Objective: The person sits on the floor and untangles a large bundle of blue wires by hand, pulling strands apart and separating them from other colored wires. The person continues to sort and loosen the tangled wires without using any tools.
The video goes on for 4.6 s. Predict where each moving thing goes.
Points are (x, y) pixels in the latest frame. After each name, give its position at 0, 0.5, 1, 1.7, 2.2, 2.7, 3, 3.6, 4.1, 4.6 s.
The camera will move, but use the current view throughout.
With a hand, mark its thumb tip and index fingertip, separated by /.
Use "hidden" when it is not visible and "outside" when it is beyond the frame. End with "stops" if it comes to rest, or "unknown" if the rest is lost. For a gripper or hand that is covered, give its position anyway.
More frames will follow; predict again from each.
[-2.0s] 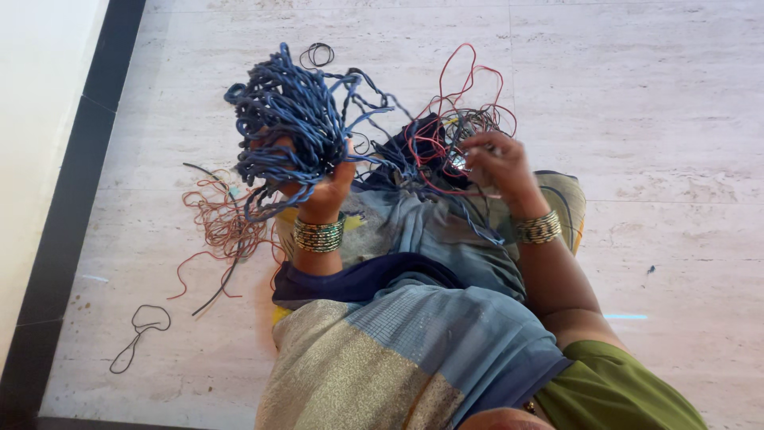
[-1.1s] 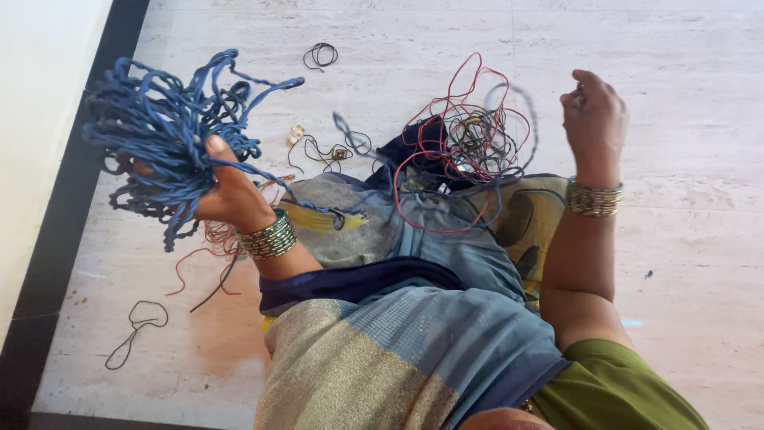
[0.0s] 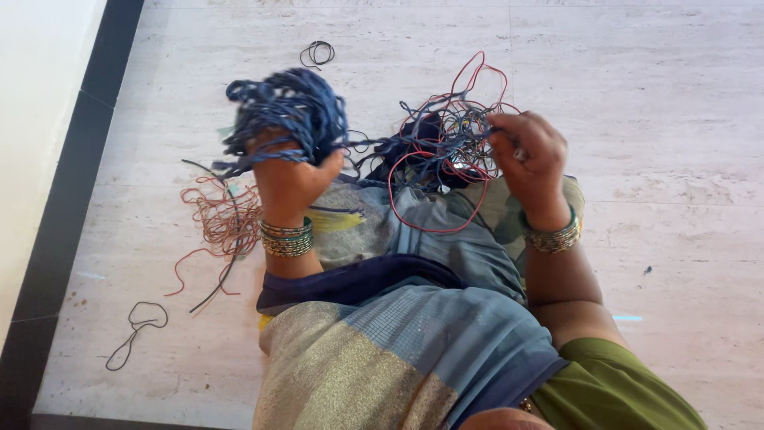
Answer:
blue twisted wire bundle: (290, 116) (406, 202) (358, 144) (379, 172) (342, 136) (352, 106) (370, 109) (357, 112) (370, 128) (367, 135)
beige cloth rag: (389, 238) (399, 242) (407, 245) (406, 237) (405, 232) (464, 147) (440, 182) (423, 203) (419, 220) (429, 222)
left hand: (339, 152)/(312, 121) (374, 232)/(388, 174) (320, 181)/(330, 124) (330, 195)/(349, 140) (284, 164)/(300, 119) (280, 128)/(309, 83) (293, 120)/(327, 87) (303, 129)/(315, 95) (406, 158)/(381, 135) (408, 155)/(391, 144)
right hand: (492, 135)/(492, 121) (436, 158)/(425, 143) (403, 237)/(387, 222) (416, 191)/(406, 182) (398, 212)/(384, 198) (482, 111)/(474, 101) (437, 141)/(429, 126) (415, 162)/(406, 157) (408, 168)/(387, 187) (409, 193)/(409, 171)

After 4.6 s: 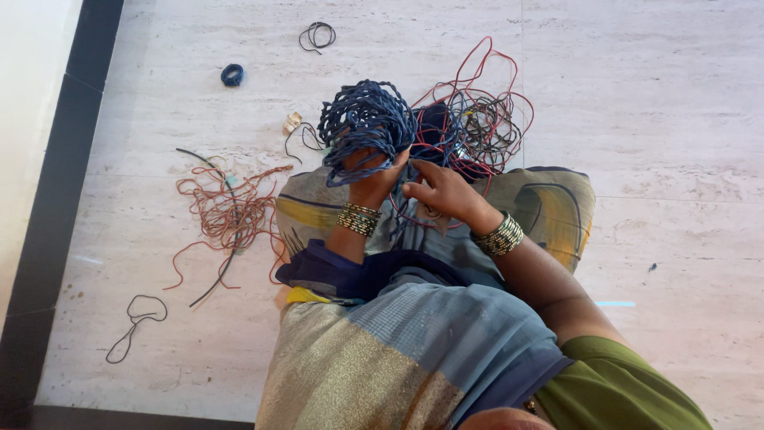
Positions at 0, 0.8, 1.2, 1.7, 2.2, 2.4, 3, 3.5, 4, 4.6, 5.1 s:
blue twisted wire bundle: (366, 125) (377, 131) (336, 123) (393, 170) (362, 146) (361, 148) (302, 105) (281, 56) (374, 152) (350, 187) (313, 128)
red and black wire tangle: (483, 123) (483, 123) (483, 123) (483, 123) (483, 123) (483, 123) (483, 123) (470, 112) (476, 115) (476, 115) (485, 116)
beige cloth rag: (430, 216) (425, 215) (406, 239) hidden hidden hidden hidden (482, 150) (489, 167) (512, 125) (534, 83)
left hand: (409, 147)/(392, 135) (405, 164)/(385, 148) (375, 139)/(352, 127) (378, 188)/(381, 147) (319, 154)/(335, 124) (306, 156)/(324, 121) (220, 147)/(251, 95) (196, 83)/(216, 35) (315, 180)/(334, 128) (291, 222)/(309, 177) (307, 150)/(289, 121)
right hand: (409, 186)/(410, 164) (400, 197)/(397, 168) (388, 235)/(375, 199) (434, 144)/(438, 124) (427, 171)/(430, 147) (432, 171)/(432, 147) (430, 201)/(421, 180) (507, 109)/(504, 101) (473, 135)/(472, 91) (415, 167)/(410, 146) outside

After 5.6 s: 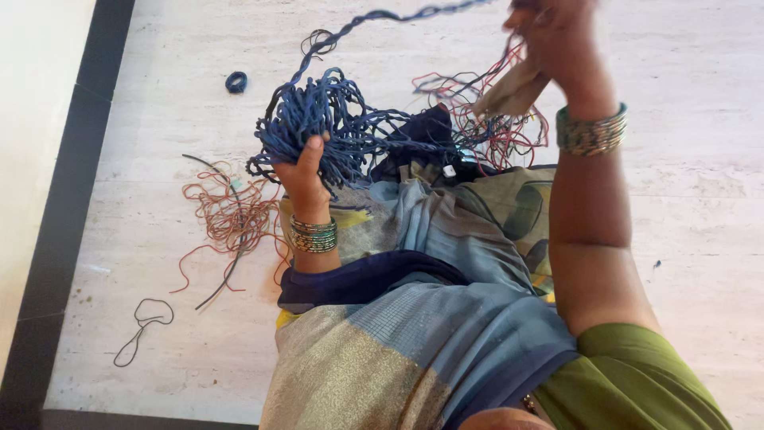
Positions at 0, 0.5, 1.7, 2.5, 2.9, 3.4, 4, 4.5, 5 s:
blue twisted wire bundle: (313, 129) (378, 142) (351, 139) (336, 133) (345, 135) (392, 63) (407, 90) (408, 110) (388, 117)
red and black wire tangle: (495, 117) (487, 110) (487, 110) (468, 119) (461, 123) (465, 122) (467, 116) (474, 126) (473, 127)
beige cloth rag: (513, 88) (433, 193) (453, 207) (497, 170) (490, 171) (470, 115) (485, 141) (472, 160) (485, 188)
left hand: (317, 137)/(302, 123) (404, 152)/(386, 139) (371, 142)/(358, 130) (357, 142)/(337, 123) (355, 140)/(337, 122) (376, 55)/(374, 45) (395, 71)/(397, 66) (417, 107)/(407, 89) (402, 112)/(388, 96)
right hand: (521, 14)/(521, 9) (418, 140)/(417, 128) (451, 162)/(433, 132) (505, 89)/(490, 63) (469, 120)/(461, 117) (492, 51)/(495, 28) (493, 92)/(482, 74) (469, 121)/(459, 106) (461, 173)/(454, 161)

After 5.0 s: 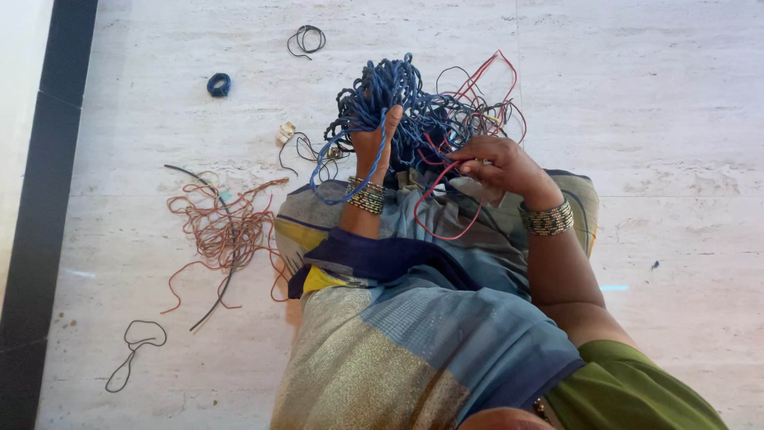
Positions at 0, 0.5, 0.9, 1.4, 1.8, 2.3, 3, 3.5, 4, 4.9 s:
blue twisted wire bundle: (384, 113) (371, 103) (321, 93) (379, 110) (356, 103) (324, 105) (350, 121) (341, 98) (370, 111) (404, 112)
red and black wire tangle: (475, 125) (477, 123) (467, 121) (469, 136) (473, 130) (486, 115) (491, 130) stops
beige cloth rag: (487, 188) (510, 152) (502, 181) (505, 171) (511, 179) (516, 187) (444, 216) (467, 200) (533, 157) (440, 200)
left hand: (399, 108)/(384, 91) (388, 121)/(371, 99) (266, 118)/(282, 91) (326, 122)/(351, 107) (291, 126)/(314, 94) (261, 139)/(286, 107) (282, 129)/(301, 98) (289, 120)/(302, 92) (375, 121)/(364, 102) (425, 126)/(416, 111)
right hand: (462, 172)/(454, 160) (565, 95)/(561, 96) (502, 151)/(500, 144) (502, 137)/(496, 125) (423, 203)/(403, 183) (522, 141)/(521, 126) (405, 187)/(396, 172) (447, 162)/(444, 154) (576, 77)/(590, 73) (443, 143)/(429, 118)

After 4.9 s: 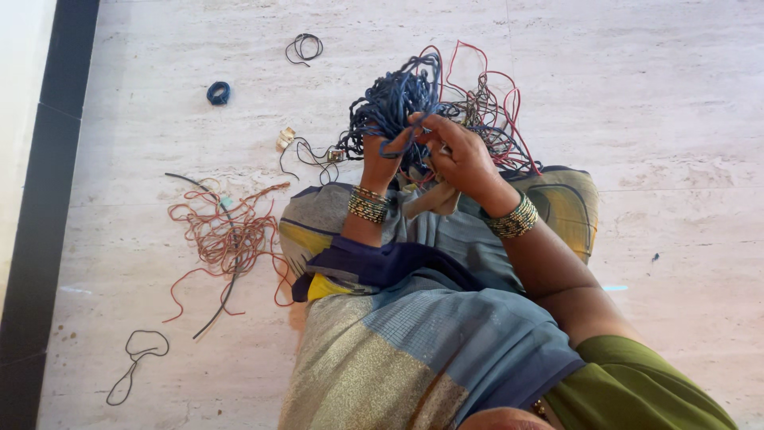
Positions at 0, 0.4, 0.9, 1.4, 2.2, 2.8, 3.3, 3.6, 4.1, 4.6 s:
blue twisted wire bundle: (396, 113) (379, 115) (355, 93) (344, 47) (303, 86) (323, 105) (392, 118) (373, 113) (349, 86) (331, 51)
beige cloth rag: (434, 198) (451, 175) (444, 184) (437, 162) (537, 130) (498, 168) (457, 175) (437, 178) (412, 183) (446, 149)
left hand: (417, 127)/(408, 113) (344, 109)/(354, 99) (304, 113)/(323, 90) (277, 90)/(300, 51) (311, 98)/(282, 87) (365, 104)/(339, 108) (394, 123)/(392, 125) (360, 107)/(367, 119) (305, 110)/(319, 94) (291, 74)/(303, 55)
right hand: (435, 142)/(420, 118) (449, 137)/(439, 97) (461, 138)/(453, 118) (462, 106)/(467, 69) (565, 72)/(566, 68) (471, 110)/(472, 107) (401, 169)/(398, 147) (404, 172)/(396, 137) (411, 181)/(405, 152) (462, 89)/(461, 86)

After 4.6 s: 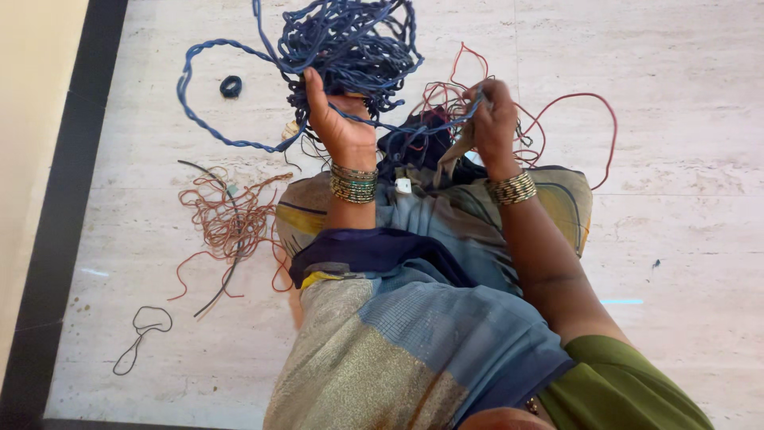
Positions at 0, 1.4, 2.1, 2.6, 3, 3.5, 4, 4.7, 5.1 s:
blue twisted wire bundle: (346, 54) (277, 107) (307, 87) (307, 107) (398, 135) (369, 154) (368, 148) (362, 144) (361, 147)
red and black wire tangle: (480, 124) (509, 100) (510, 116) stops
beige cloth rag: (456, 153) (562, 95) (494, 149) (449, 184) (454, 187) (444, 195) (438, 201) (466, 183) (455, 190)
left hand: (306, 75)/(319, 56) (245, 116)/(257, 102) (274, 110)/(280, 89) (326, 102)/(305, 92) (409, 141)/(398, 129) (385, 141)/(380, 132) (350, 139)/(352, 131) (345, 139)/(349, 134) (342, 139)/(343, 134)
right hand: (474, 94)/(473, 91) outside/(607, 0) (449, 134)/(441, 102) (450, 129)/(445, 119) (448, 128)/(450, 119) (421, 184)/(408, 148) (431, 174)/(418, 146) (454, 156)/(455, 148) (454, 152)/(448, 143)

